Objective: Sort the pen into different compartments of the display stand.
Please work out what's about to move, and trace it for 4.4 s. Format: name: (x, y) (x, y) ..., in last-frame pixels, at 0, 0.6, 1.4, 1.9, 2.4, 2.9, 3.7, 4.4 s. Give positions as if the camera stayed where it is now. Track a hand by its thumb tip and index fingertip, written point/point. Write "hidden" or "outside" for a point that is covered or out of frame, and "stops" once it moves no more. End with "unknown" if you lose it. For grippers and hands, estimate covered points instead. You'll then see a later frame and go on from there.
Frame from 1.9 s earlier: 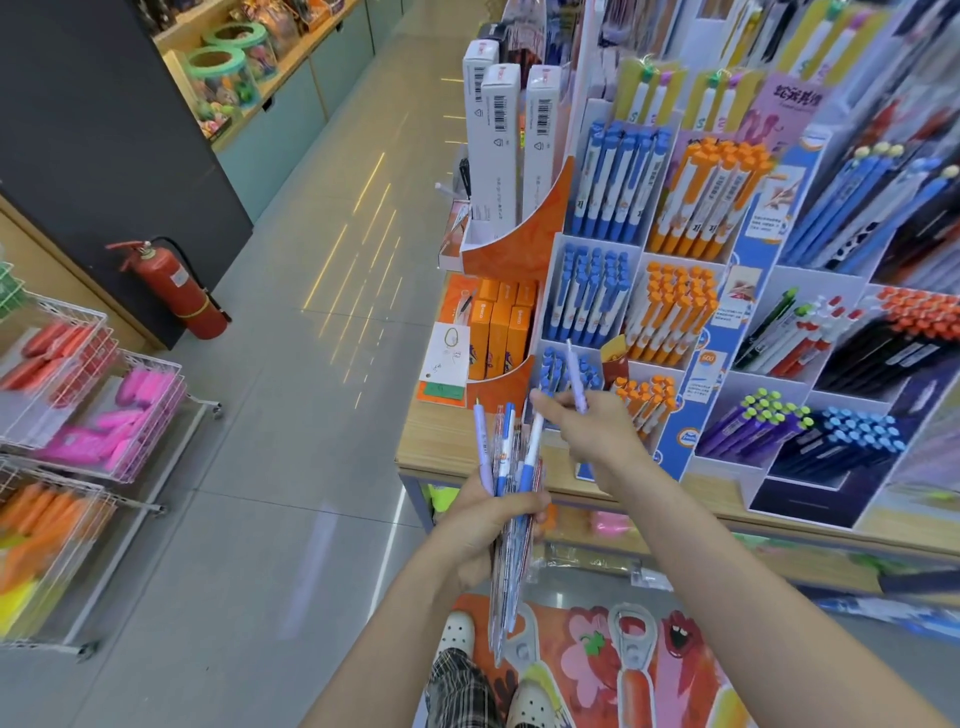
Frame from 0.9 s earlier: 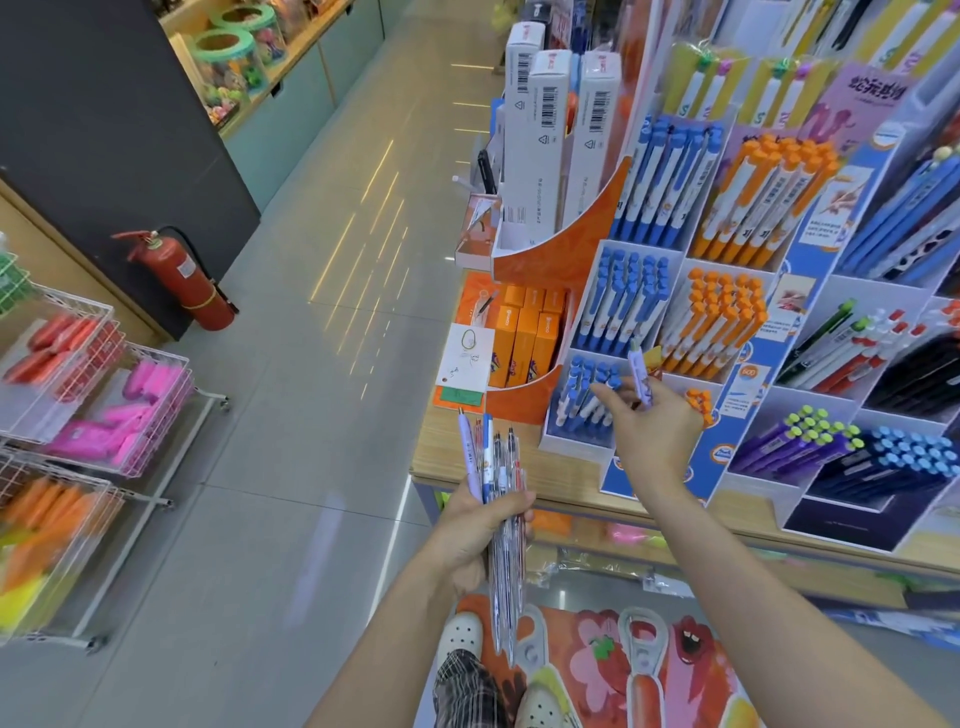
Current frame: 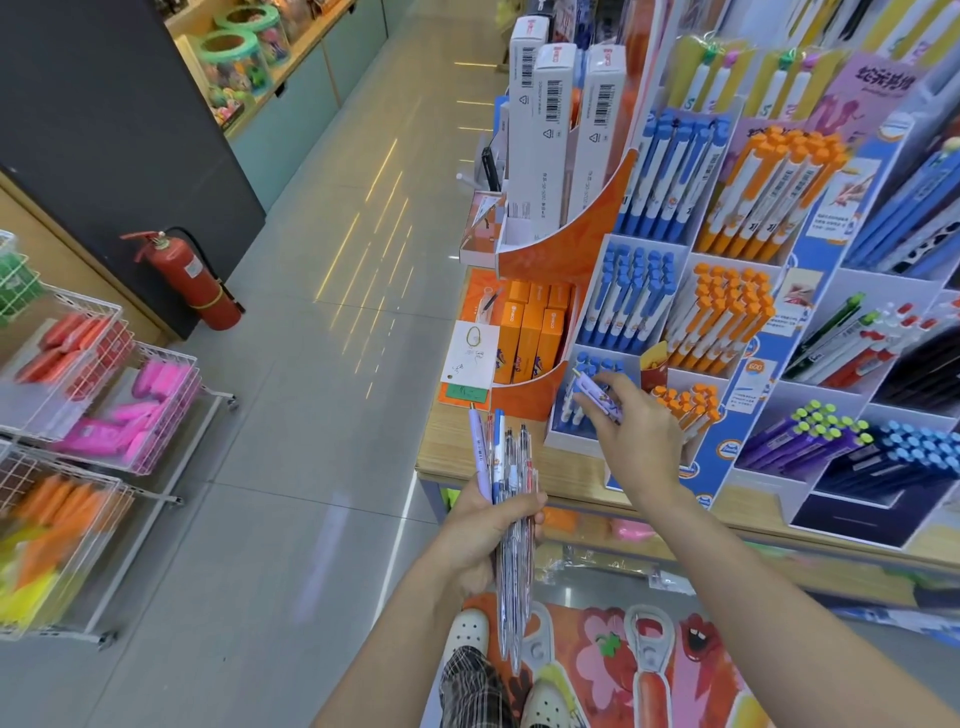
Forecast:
bundle of assorted pens: (511, 537) (543, 551) (524, 532) (513, 534) (513, 534) (514, 534) (518, 446) (539, 464)
lavender pen: (598, 398) (598, 399) (701, 361) (650, 383) (632, 395) (610, 392) (640, 568) (656, 585)
lavender pen: (480, 455) (526, 459) (496, 447) (483, 451) (482, 452) (481, 448) (442, 399) (468, 414)
blue and white pen: (498, 453) (547, 463) (640, 382) (613, 397) (604, 406) hidden hidden hidden
left hand: (552, 504)/(537, 482) (595, 537)/(580, 503) (569, 499)/(553, 481) (553, 496)/(538, 480) (553, 497)/(539, 478) (553, 497)/(537, 472) (533, 404)/(511, 397) (570, 424)/(532, 404)
right hand: (581, 395)/(600, 379) (560, 405)/(569, 439) (658, 358)/(657, 357) (623, 383)/(629, 401) (611, 401)/(624, 406) (600, 407)/(621, 419) (607, 535)/(591, 583) (635, 548)/(595, 575)

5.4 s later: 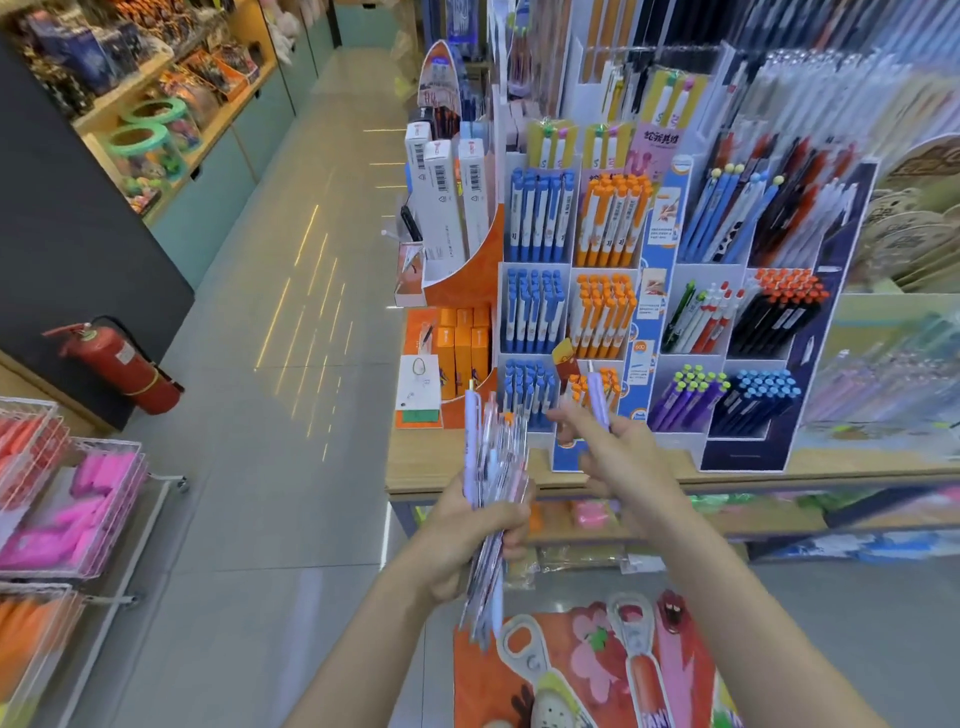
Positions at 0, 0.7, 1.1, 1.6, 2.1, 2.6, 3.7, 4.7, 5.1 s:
bundle of assorted pens: (494, 518) (528, 500) (522, 473) (529, 474) (533, 478) (522, 484) outside outside outside
lavender pen: (598, 405) (594, 350) (670, 337) (620, 389) (601, 382) (590, 382) outside outside outside
lavender pen: (471, 443) (517, 444) (496, 413) (499, 418) (500, 424) (493, 429) (937, 408) outside outside
orange and white pen: hidden (561, 410) (624, 375) (595, 410) hidden hidden hidden hidden hidden
left hand: (534, 517)/(522, 483) (563, 525)/(560, 495) (548, 464)/(544, 448) (552, 467)/(551, 452) (564, 469)/(559, 458) (554, 480)/(552, 458) outside outside outside
right hand: (562, 397)/(548, 424) (570, 377)/(585, 393) (650, 353)/(648, 365) (610, 399)/(619, 414) (591, 395)/(606, 393) (587, 397)/(599, 386) outside outside outside

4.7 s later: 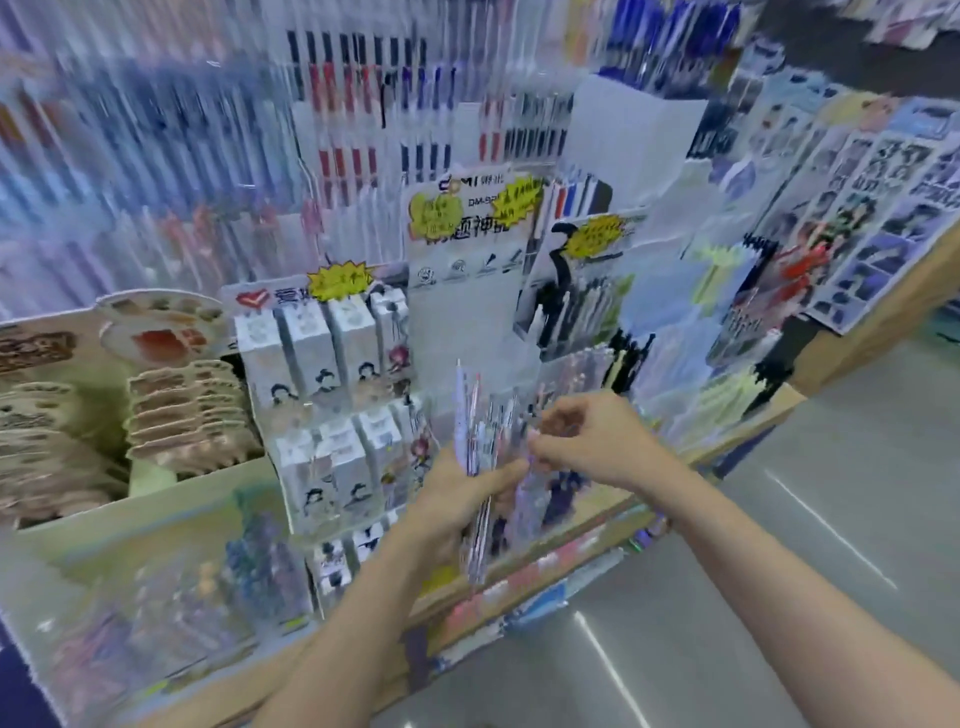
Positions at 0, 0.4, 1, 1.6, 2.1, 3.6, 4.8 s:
bundle of assorted pens: (483, 480) (416, 480) (440, 492) (453, 493) (453, 506) (409, 504) (452, 347)
lavender pen: (530, 465) (473, 404) (469, 439) hidden hidden hidden hidden
lavender pen: (461, 420) (370, 427) (390, 457) (402, 454) (428, 446) (469, 440) hidden
left hand: (524, 463)/(517, 449) (446, 448)/(433, 444) (462, 464)/(459, 458) (478, 463)/(477, 459) (493, 475)/(473, 462) (441, 474)/(418, 456) (475, 319)/(455, 319)
right hand: (531, 440)/(542, 454) (478, 385)/(482, 382) (464, 416)/(465, 416) (437, 391)/(427, 391) (411, 387)/(413, 395) (458, 430)/(464, 422) (506, 390)/(460, 404)

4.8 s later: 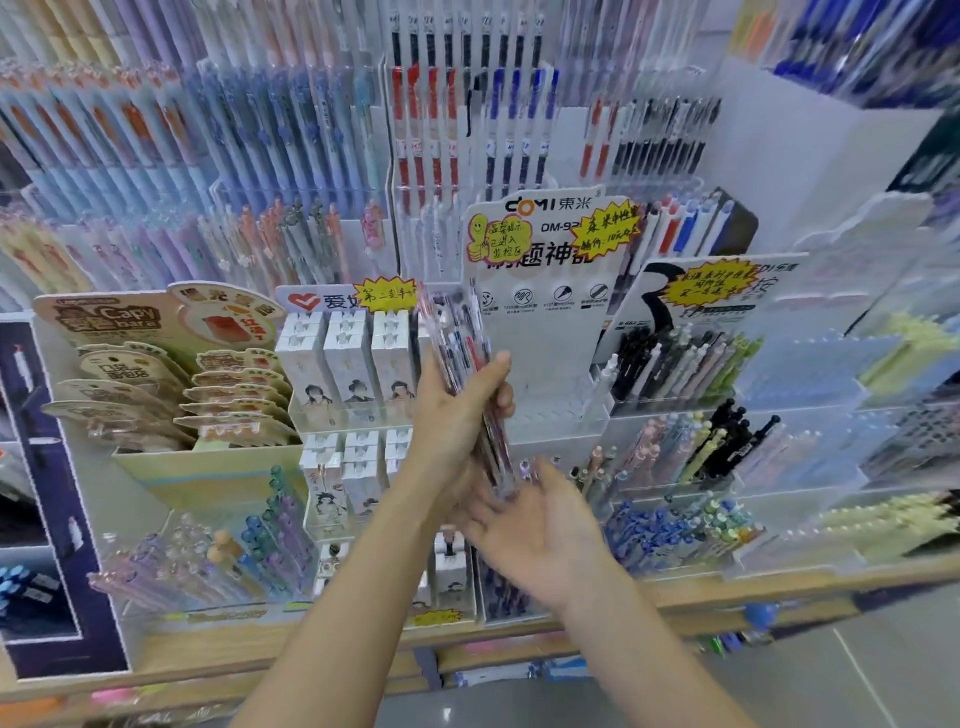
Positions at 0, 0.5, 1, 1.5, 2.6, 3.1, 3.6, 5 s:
bundle of assorted pens: (474, 390) (760, 466) outside (946, 460) (905, 479) (896, 474) (940, 460) (910, 466)
clear gel pen: hidden (792, 438) outside outside (926, 430) (900, 443) hidden hidden
clear gel pen: hidden hidden hidden hidden hidden hidden (955, 437) (927, 445)
left hand: (508, 364)/(484, 359) (803, 485)/(790, 475) outside outside (931, 454)/(891, 438) (934, 452)/(872, 439) outside/(948, 440) (932, 448)/(918, 449)
right hand: (534, 449)/(475, 452) (848, 417)/(808, 392) outside outside (924, 399)/(914, 394) (892, 422)/(886, 408) outside/(943, 395) (923, 424)/(908, 408)

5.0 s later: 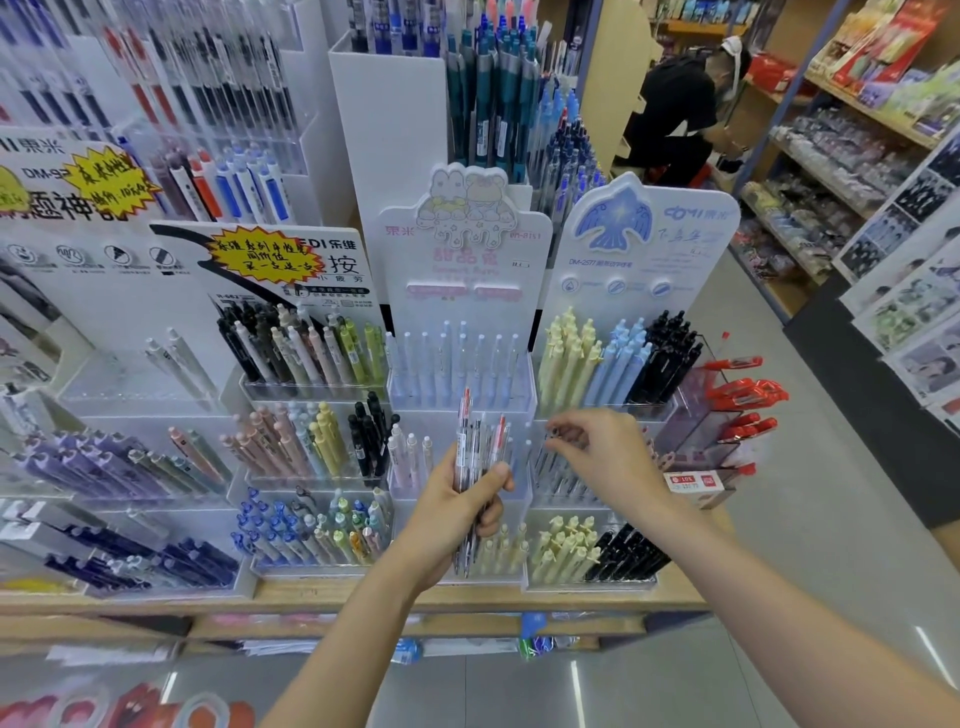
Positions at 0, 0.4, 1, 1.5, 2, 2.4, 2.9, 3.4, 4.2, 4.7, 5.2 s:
bundle of assorted pens: (475, 483) (473, 485) (490, 486) (485, 497) (484, 491) (476, 498) (472, 497) (487, 490) (522, 450) (529, 434) (501, 441)
clear gel pen: hidden hidden (499, 472) (522, 438) (567, 449) (548, 471) (541, 477) hidden hidden hidden hidden
clear gel pen: hidden hidden hidden hidden hidden hidden hidden hidden (545, 433) (665, 380) (574, 405)
left hand: (505, 466)/(497, 465) (503, 471)/(496, 471) (529, 473)/(525, 445) (530, 501)/(521, 477) (518, 478)/(507, 462) (511, 486)/(502, 469) (509, 484)/(498, 465) (517, 474)/(513, 466) (568, 450)/(554, 432) (555, 410)/(552, 429) (531, 411)/(530, 431)
right hand: (545, 439)/(544, 420) (544, 454)/(549, 439) (495, 436)/(500, 422) (540, 372)/(541, 383) (565, 423)/(586, 426) (545, 456)/(560, 451) (531, 459)/(543, 449) (542, 447)/(553, 448) (560, 405)/(562, 399) (680, 353)/(678, 347) (586, 378)/(583, 378)

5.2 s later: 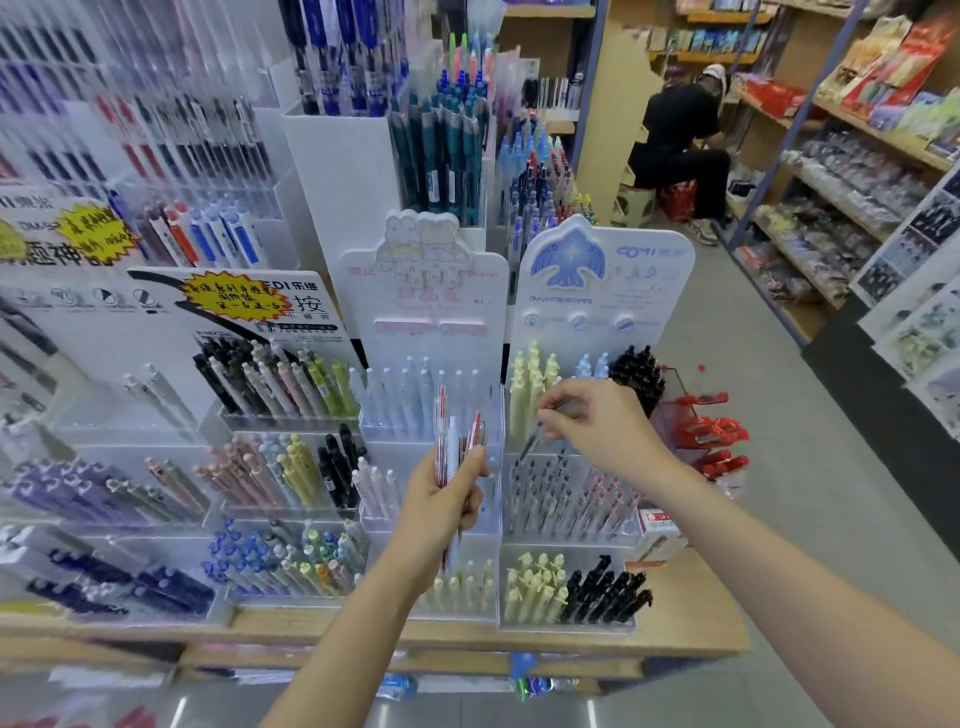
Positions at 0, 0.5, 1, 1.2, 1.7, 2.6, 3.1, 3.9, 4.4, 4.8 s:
bundle of assorted pens: (453, 477) (434, 503) (439, 500) (447, 501) (457, 487) (449, 487) (449, 494) (461, 503) (464, 485) (457, 490)
clear gel pen: (531, 441) (512, 468) (509, 475) hidden hidden hidden hidden hidden hidden hidden
clear gel pen: hidden hidden hidden hidden (485, 478) (527, 454) (515, 472) hidden hidden hidden
clear gel pen: hidden hidden hidden hidden hidden hidden hidden (507, 433) (545, 449) (535, 451)
left hand: (482, 447)/(484, 467) (460, 474)/(462, 492) (470, 474)/(467, 498) (479, 476)/(482, 498) (486, 458)/(508, 462) (475, 460)/(497, 466) (477, 468)/(495, 474) (497, 487)/(505, 509) (490, 462)/(504, 456) (482, 469)/(498, 460)
right hand: (543, 413)/(540, 414) (517, 439)/(508, 435) (538, 446)/(501, 435) (530, 420)/(509, 411) (495, 458)/(492, 440) (531, 422)/(529, 415) (514, 435)/(530, 462) (536, 383)/(533, 384) (570, 416)/(560, 410) (552, 423)/(543, 417)

